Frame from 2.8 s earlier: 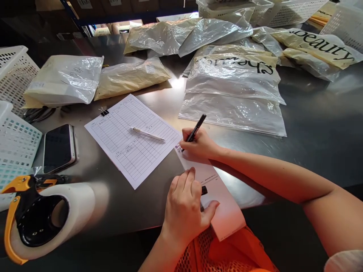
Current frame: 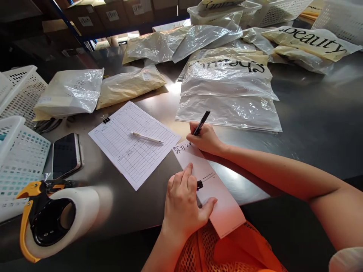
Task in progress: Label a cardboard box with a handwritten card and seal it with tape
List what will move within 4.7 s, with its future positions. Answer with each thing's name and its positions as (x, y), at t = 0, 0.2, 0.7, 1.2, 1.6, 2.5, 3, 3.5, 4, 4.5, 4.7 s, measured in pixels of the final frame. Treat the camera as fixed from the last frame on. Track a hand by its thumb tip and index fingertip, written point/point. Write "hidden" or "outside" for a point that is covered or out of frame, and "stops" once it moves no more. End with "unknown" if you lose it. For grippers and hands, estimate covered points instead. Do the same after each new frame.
black marker pen: (200, 126) (206, 118) (207, 129) (201, 129) (202, 127) (192, 137) (192, 138) stops
black marker cap: (200, 184) (198, 184) (202, 181) (202, 183) (206, 189) (206, 193) stops
left hand: (208, 194)/(197, 182) (211, 197)/(197, 181) (215, 198)/(198, 177) (219, 200)/(199, 175) (221, 207)/(201, 185) (215, 204)/(202, 189) stops
right hand: (191, 136)/(198, 135) (189, 126)/(199, 128) (183, 135)/(195, 137) (177, 136)/(190, 139) (178, 135)/(189, 137) (176, 146)/(186, 149) (177, 145)/(186, 148) (178, 146)/(188, 149) (179, 148)/(188, 150) stops

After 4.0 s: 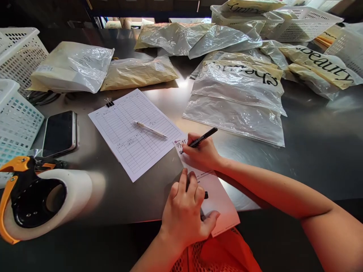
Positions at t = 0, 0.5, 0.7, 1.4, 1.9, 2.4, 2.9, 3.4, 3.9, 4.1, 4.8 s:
black marker pen: (200, 140) (200, 139) (200, 140) (205, 135) (212, 146) (213, 147) (214, 146) (217, 144) (210, 151) (208, 152) (212, 147)
right hand: (186, 146)/(194, 150) (187, 147)/(196, 150) (186, 147)/(195, 151) (192, 144)/(201, 146) (191, 153)/(202, 157) (197, 153)/(207, 157) (196, 152)/(208, 157) (196, 149)/(208, 155) (187, 156)/(199, 161) (186, 157)/(198, 162) (195, 153)/(207, 158)

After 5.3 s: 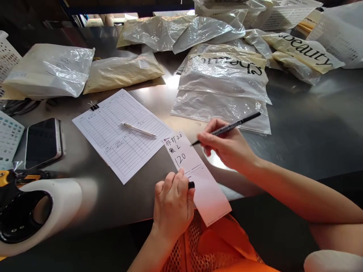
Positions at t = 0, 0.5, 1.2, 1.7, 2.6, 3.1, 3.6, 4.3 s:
black marker pen: (227, 128) (221, 171) (199, 174) (165, 177) (193, 184) (189, 183) (186, 95) outside
white handwritten label card: (181, 152) (181, 152) (181, 152) (218, 161) (220, 198) (243, 218) (269, 149) outside
white tear-off section of label sheet: (209, 196) (209, 196) (209, 196) (200, 210) (207, 227) (217, 252) (147, 180) (147, 180)
left hand: (190, 187)/(187, 179) (189, 186)/(185, 177) (184, 183)/(187, 175) (188, 190)/(178, 183) (198, 213)/(197, 216) (204, 206)/(189, 217) (202, 123)/(185, 115) outside
right hand: (198, 135)/(208, 138) (192, 181)/(201, 182) (182, 178)/(173, 177) (214, 221)/(202, 194) (219, 210)/(204, 199) (246, 209)/(241, 212) (334, 164)/(326, 160) outside

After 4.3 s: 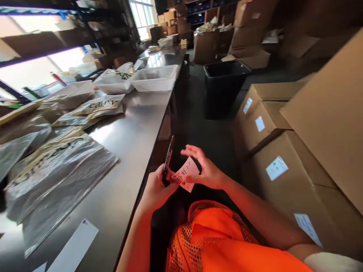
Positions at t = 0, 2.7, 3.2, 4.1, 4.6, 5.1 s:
black marker pen: (168, 159) hidden outside outside outside outside
white handwritten label card: (186, 175) outside outside outside outside outside
large taped cardboard box: (335, 121) (335, 121) (335, 121) hidden outside hidden
right hand: (183, 175)/(186, 153) outside outside outside outside outside

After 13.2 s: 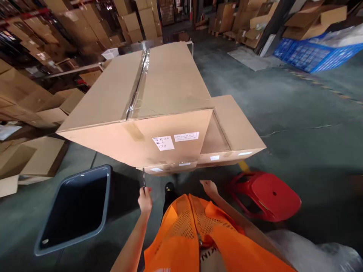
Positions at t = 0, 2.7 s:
black marker pen: (144, 181) outside
left hand: (147, 188)/(150, 191) outside
right hand: (198, 181)/(202, 188) outside

